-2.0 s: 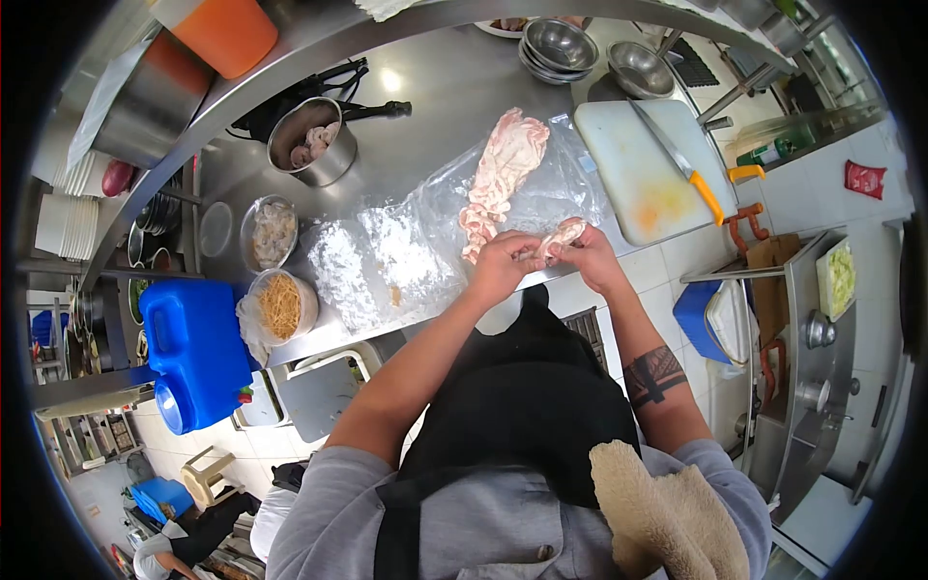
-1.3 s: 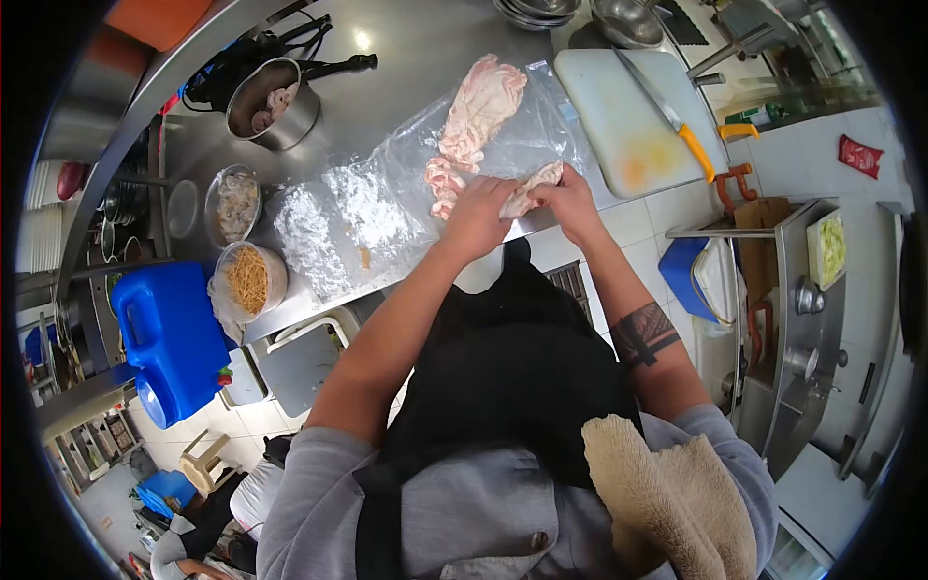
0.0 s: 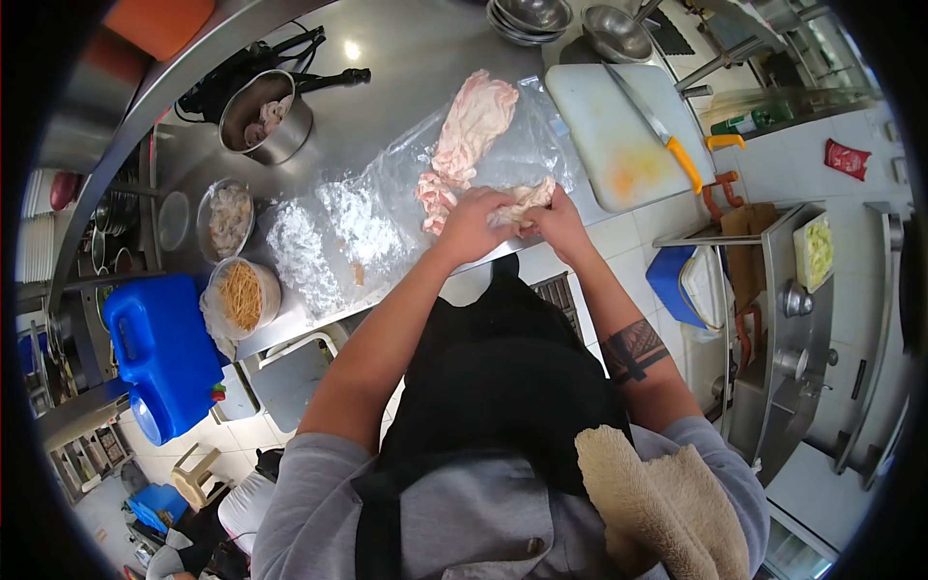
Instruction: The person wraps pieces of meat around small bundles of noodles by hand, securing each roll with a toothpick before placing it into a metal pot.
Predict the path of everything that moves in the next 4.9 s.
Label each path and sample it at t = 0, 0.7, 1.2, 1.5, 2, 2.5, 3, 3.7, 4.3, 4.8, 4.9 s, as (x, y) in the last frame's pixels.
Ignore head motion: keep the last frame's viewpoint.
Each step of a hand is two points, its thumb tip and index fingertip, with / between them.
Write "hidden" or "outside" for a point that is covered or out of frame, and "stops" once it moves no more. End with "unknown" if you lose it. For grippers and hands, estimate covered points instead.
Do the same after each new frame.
bunch of raw bacon slices: (493, 209) (503, 182) (479, 163) (482, 163) (463, 164) (459, 151) stops
raw bacon strip: hidden hidden (527, 162) (560, 166) (556, 158) (645, 153) (611, 166) (323, 228) (323, 242) stops
left hand: (512, 225)/(510, 196) (516, 157)/(515, 136) (463, 119)/(457, 111) (442, 116)/(449, 113) (412, 126)/(415, 121) (407, 117)/(413, 117) (557, 218)/(568, 145) (347, 282)/(340, 273) (341, 286)/(329, 280) (343, 295)/(335, 281) (345, 296)/(335, 278)
right hand: (527, 208)/(529, 188) (528, 138)/(517, 131) (553, 153)/(544, 148) (609, 157)/(602, 152) (611, 145)/(605, 148) (712, 136)/(707, 135) (657, 136)/(638, 135) (297, 177)/(296, 181) (320, 225)/(318, 223) (317, 217)/(310, 212) (326, 209)/(318, 206)

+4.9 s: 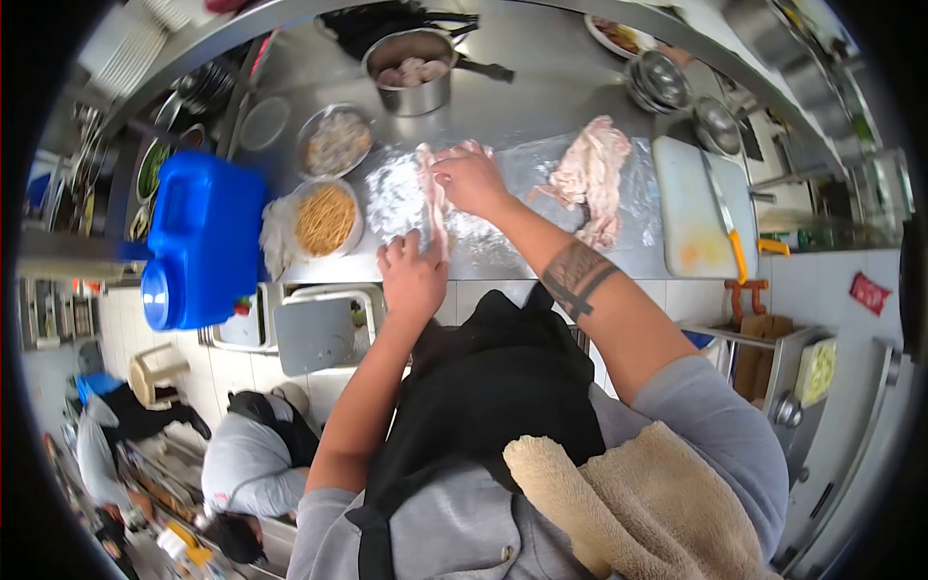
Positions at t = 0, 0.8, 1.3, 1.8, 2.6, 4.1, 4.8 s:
bunch of raw bacon slices: (590, 180) (603, 184) (615, 190) (638, 184) (634, 187) (589, 161) (589, 161)
second raw bacon strip: hidden hidden hidden hidden hidden (688, 195) (435, 201)
left hand: (439, 259)/(435, 238) (611, 219)/(600, 201) (626, 169)/(616, 161) (645, 179)/(634, 170) (648, 187)/(640, 177) (669, 228)/(670, 183) (436, 248)/(436, 249)
right hand: (449, 175)/(441, 168) (622, 166)/(624, 164) (627, 176)/(621, 164) (660, 170)/(654, 161) (661, 170)/(654, 176) (705, 166)/(693, 163) (430, 139)/(424, 136)

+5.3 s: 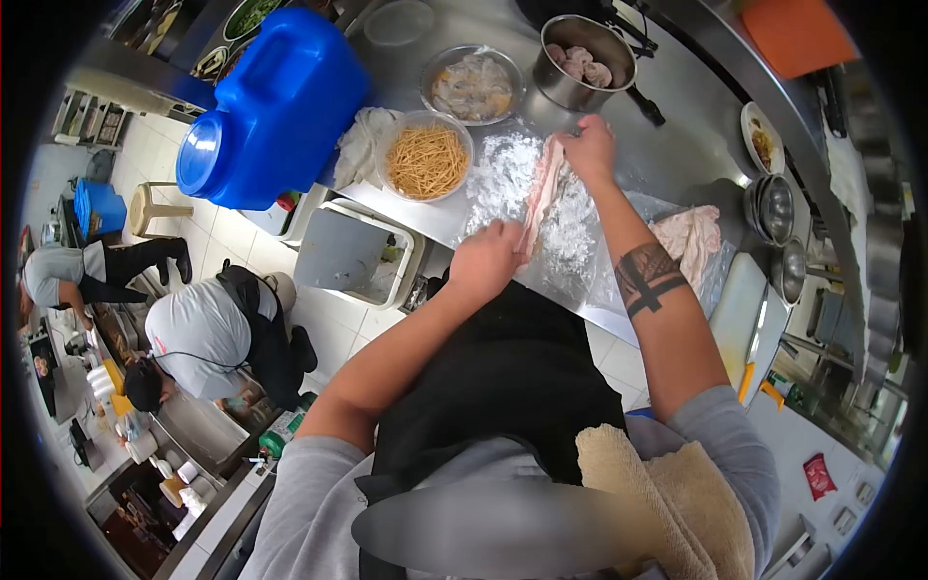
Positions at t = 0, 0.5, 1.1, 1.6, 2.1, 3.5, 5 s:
raw peeled shrimp: hidden hidden (534, 215) (531, 256) (539, 261) (539, 242) hidden
left hand: (516, 256)/(505, 244) (510, 276)/(529, 252) (505, 271)/(525, 263) (508, 266)/(529, 255) (523, 247)/(533, 241) (536, 224)/(528, 210) (538, 209)/(549, 192)
right hand: (567, 129)/(579, 120) (501, 89)/(498, 71) (537, 217)/(539, 211) (534, 243)/(531, 241) (541, 263)/(538, 244) (544, 247)/(546, 230) (553, 214)/(555, 199)

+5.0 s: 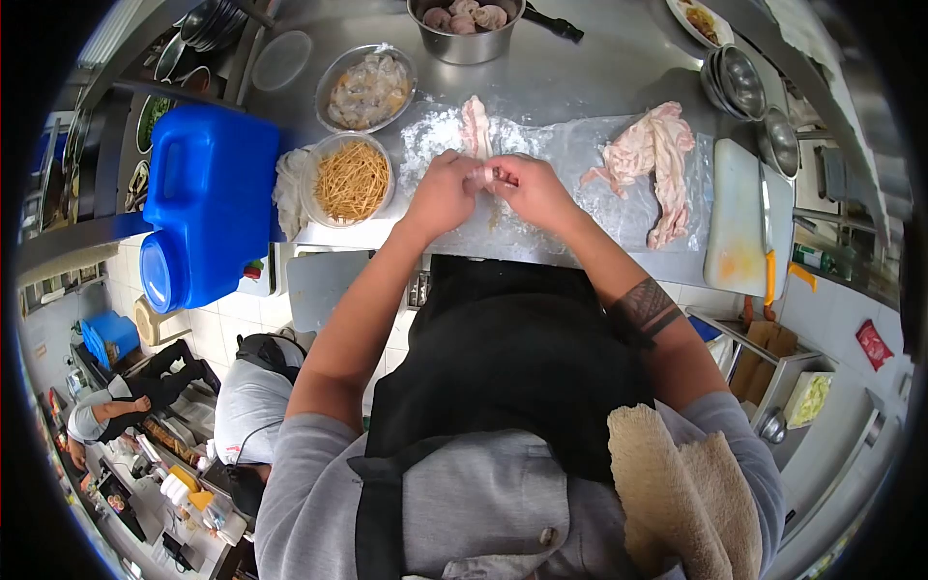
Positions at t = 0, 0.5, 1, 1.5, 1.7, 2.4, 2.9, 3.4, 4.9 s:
raw bacon strip: (478, 154) (479, 143) (481, 141) (479, 131) (477, 128) (475, 120) (464, 155) (437, 208) (455, 175)
second raw bacon strip: (478, 154) (479, 143) (481, 141) (479, 131) (477, 128) (475, 120) hidden hidden hidden
left hand: (477, 180)/(481, 159) (472, 166)/(474, 147) (474, 160)/(480, 138) (478, 153)/(477, 125) (474, 142)/(476, 117) (477, 126)/(477, 104) (457, 133)/(472, 136) (454, 204)/(456, 186) (432, 147)/(453, 144)
right hand: (492, 180)/(489, 163) (492, 154)/(499, 151) (488, 161)/(487, 142) (484, 136)/(480, 126) (482, 132)/(478, 116) (476, 110)/(482, 113) (473, 148)/(464, 130) (372, 170)/(364, 165) (499, 197)/(504, 194)

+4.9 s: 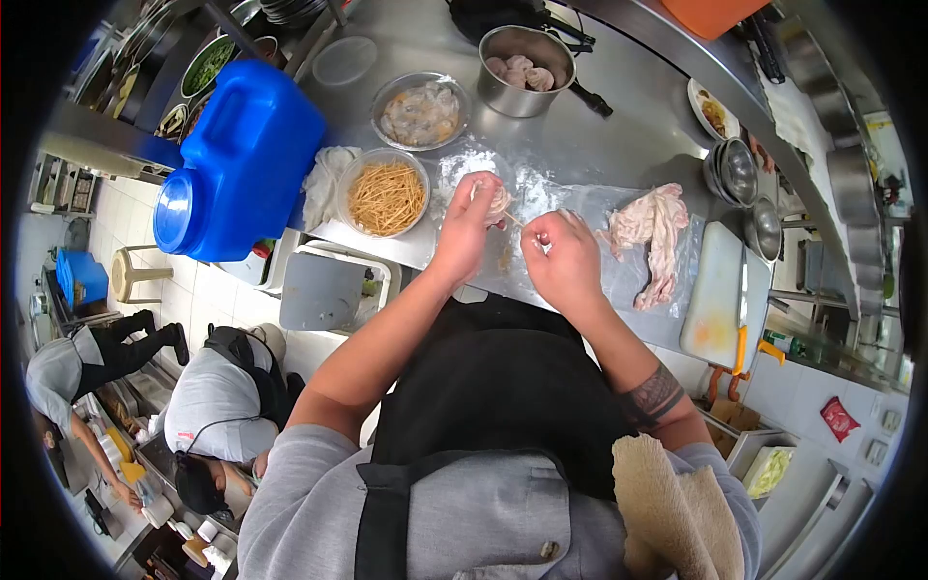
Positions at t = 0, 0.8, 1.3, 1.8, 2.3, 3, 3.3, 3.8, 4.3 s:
raw bacon strip: (496, 204) (496, 201) (491, 188) (497, 188) (495, 187) (488, 175) (492, 156) (526, 104) hidden
wooden toothpick: (515, 220) (509, 213) (509, 201) (507, 198) hidden hidden hidden hidden hidden
left hand: (484, 175)/(499, 178) (483, 172)/(506, 182) (478, 162)/(495, 154) (489, 162)/(503, 153) (486, 169)/(503, 167) (473, 255)/(478, 261) (457, 253)/(463, 258) (448, 263)/(454, 266) (510, 268)/(512, 273)
right hand: (530, 231)/(535, 229) (519, 219)/(524, 215) (516, 203)/(514, 203) (510, 198)/(508, 194) (514, 195)/(510, 191) (489, 206)/(499, 181) (488, 166)/(497, 136) (547, 106)/(545, 101) (673, 263)/(676, 261)

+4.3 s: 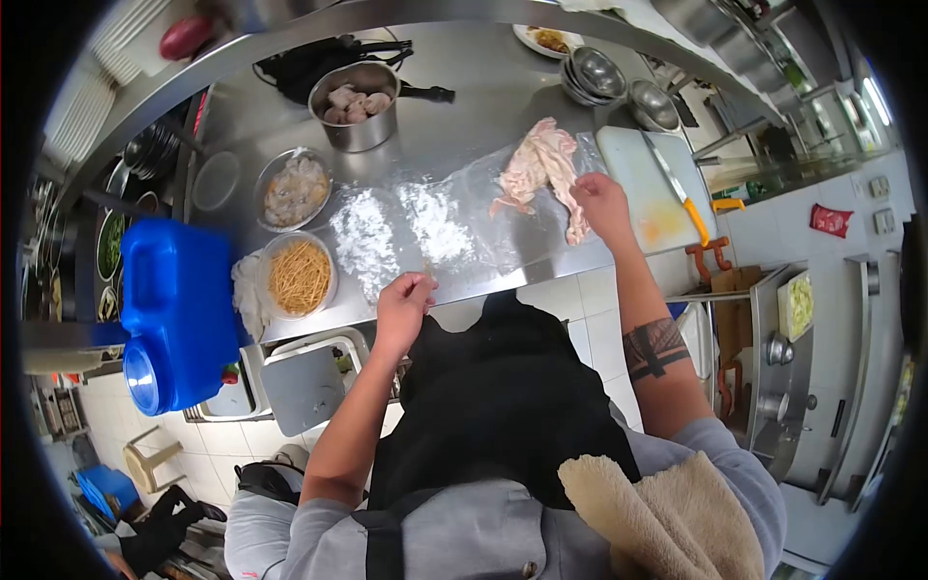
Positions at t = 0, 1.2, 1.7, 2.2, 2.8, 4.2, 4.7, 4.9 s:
bunch of raw bacon slices: (548, 171) (566, 189) (571, 193) (567, 176) (572, 185) (567, 202) (576, 199) (575, 193)
left hand: (429, 276)/(434, 279) (579, 212)/(560, 186) (576, 210)/(558, 174) (580, 210)/(546, 159) (571, 223)/(556, 161) (585, 181)/(575, 178) (596, 185)/(583, 173) (594, 181)/(579, 165)
right hand: (573, 184)/(576, 182) (583, 213)/(571, 199) (589, 209)/(572, 190) (588, 194)/(577, 175) (595, 173)/(588, 173) (589, 191)/(590, 177) stops

